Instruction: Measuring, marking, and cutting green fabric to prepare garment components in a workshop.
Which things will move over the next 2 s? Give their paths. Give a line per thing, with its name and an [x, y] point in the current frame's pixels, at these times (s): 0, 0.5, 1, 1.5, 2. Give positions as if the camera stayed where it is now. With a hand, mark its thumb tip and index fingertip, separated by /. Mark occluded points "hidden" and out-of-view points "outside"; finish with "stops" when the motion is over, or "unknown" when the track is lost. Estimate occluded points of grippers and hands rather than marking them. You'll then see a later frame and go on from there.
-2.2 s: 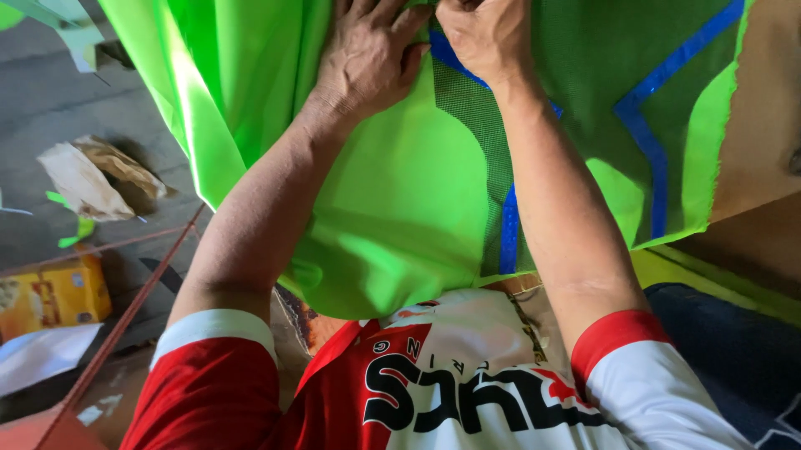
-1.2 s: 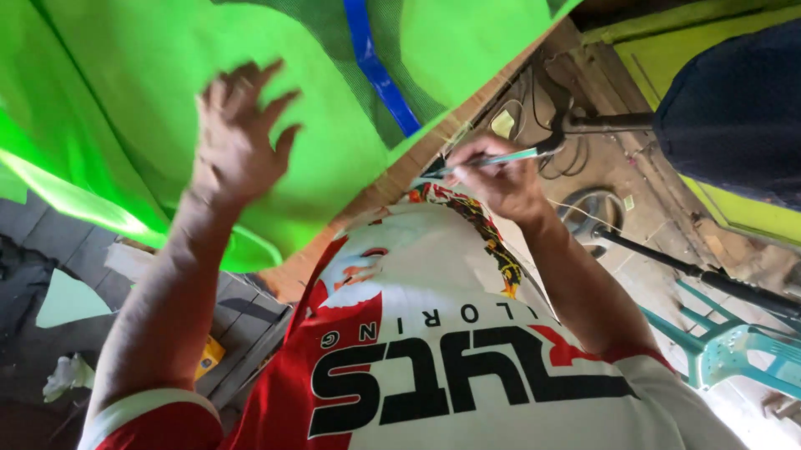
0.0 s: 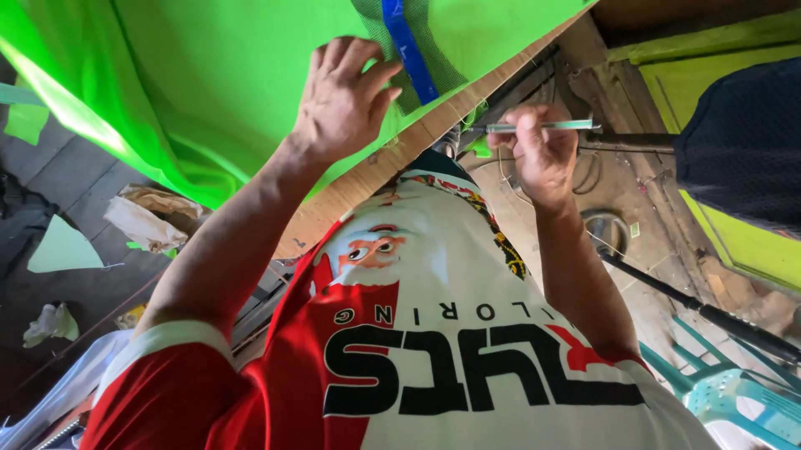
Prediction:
pale green pen: [536, 126] [472, 103] [420, 115] [426, 112] [435, 116]
left hand: [398, 88]/[396, 66] [379, 124]/[373, 130] [364, 84]/[364, 89] [363, 86]/[361, 88] [368, 53]/[364, 58]
right hand: [524, 121]/[512, 122] [467, 111]/[449, 107] [434, 116]/[427, 97] stops

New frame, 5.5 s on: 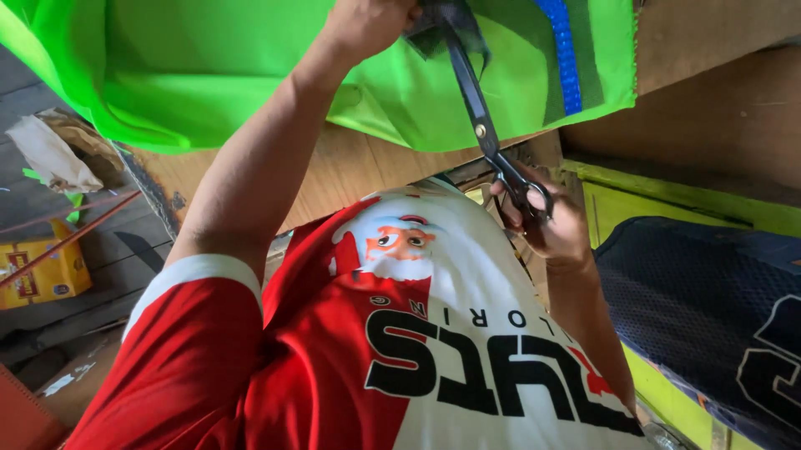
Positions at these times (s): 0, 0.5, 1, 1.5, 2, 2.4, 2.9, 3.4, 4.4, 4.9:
black mesh panel with blue stripes: hidden [500, 11] [499, 8] [497, 6] outside stops
black tailor's scissors: [484, 135] [489, 121] [488, 109] [488, 103] [538, 113] [562, 118] [469, 139] outside outside outside
right hand: [538, 190]/[501, 160] [543, 171]/[512, 177] [549, 148]/[497, 140] [542, 144]/[519, 163] [597, 161]/[561, 172] [619, 170]/[575, 141] [539, 169]/[503, 150] [698, 33]/outside outside outside

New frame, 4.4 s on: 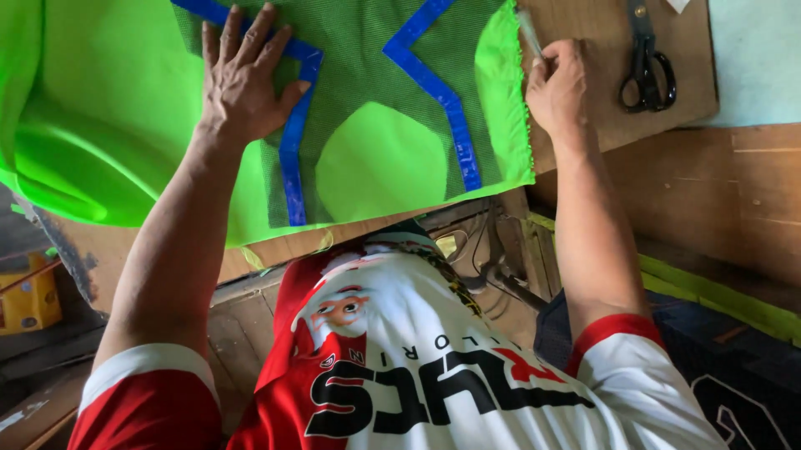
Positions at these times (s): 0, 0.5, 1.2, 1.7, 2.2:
pale green pen: [531, 35] hidden hidden [268, 132] hidden
left hand: [310, 84]/[289, 24] [260, 32]/outside [124, 252]/[90, 237] [339, 333]/[337, 324] [420, 434]/[427, 425]
right hand: [540, 60]/[547, 54] outside outside [331, 94]/[303, 101] [269, 431]/[272, 431]

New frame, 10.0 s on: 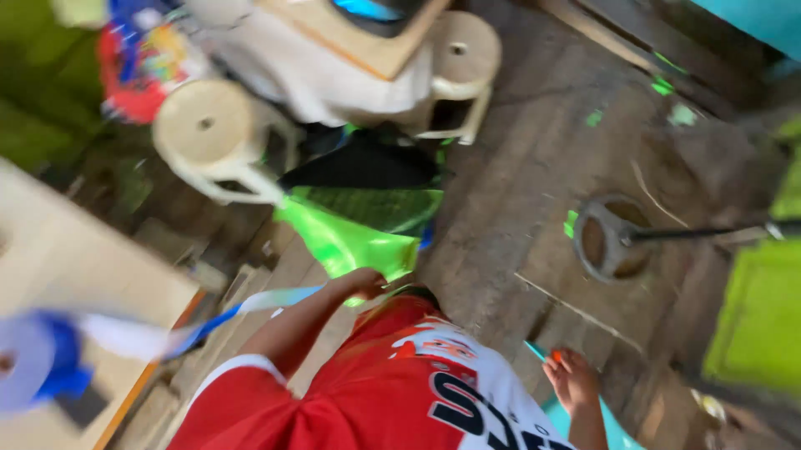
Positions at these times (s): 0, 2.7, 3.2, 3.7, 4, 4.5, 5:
left hand: [382, 291]/[385, 286] [518, 315]/[511, 318] [565, 264]/[561, 264] [572, 329]/[569, 327] outside [521, 426]/[516, 414] outside

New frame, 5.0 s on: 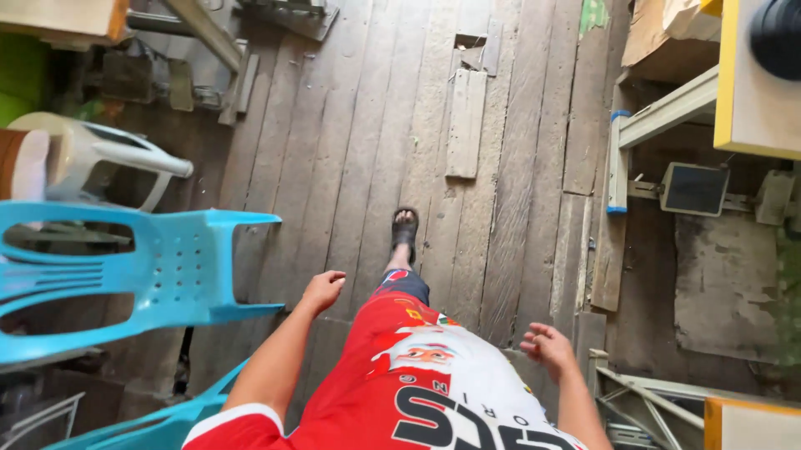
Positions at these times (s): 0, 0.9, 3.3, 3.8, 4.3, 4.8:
left hand: [344, 280]/[346, 275] [430, 28]/[431, 33] unknown
right hand: [534, 338]/[530, 325] [536, 154]/[533, 152] outside outside outside outside

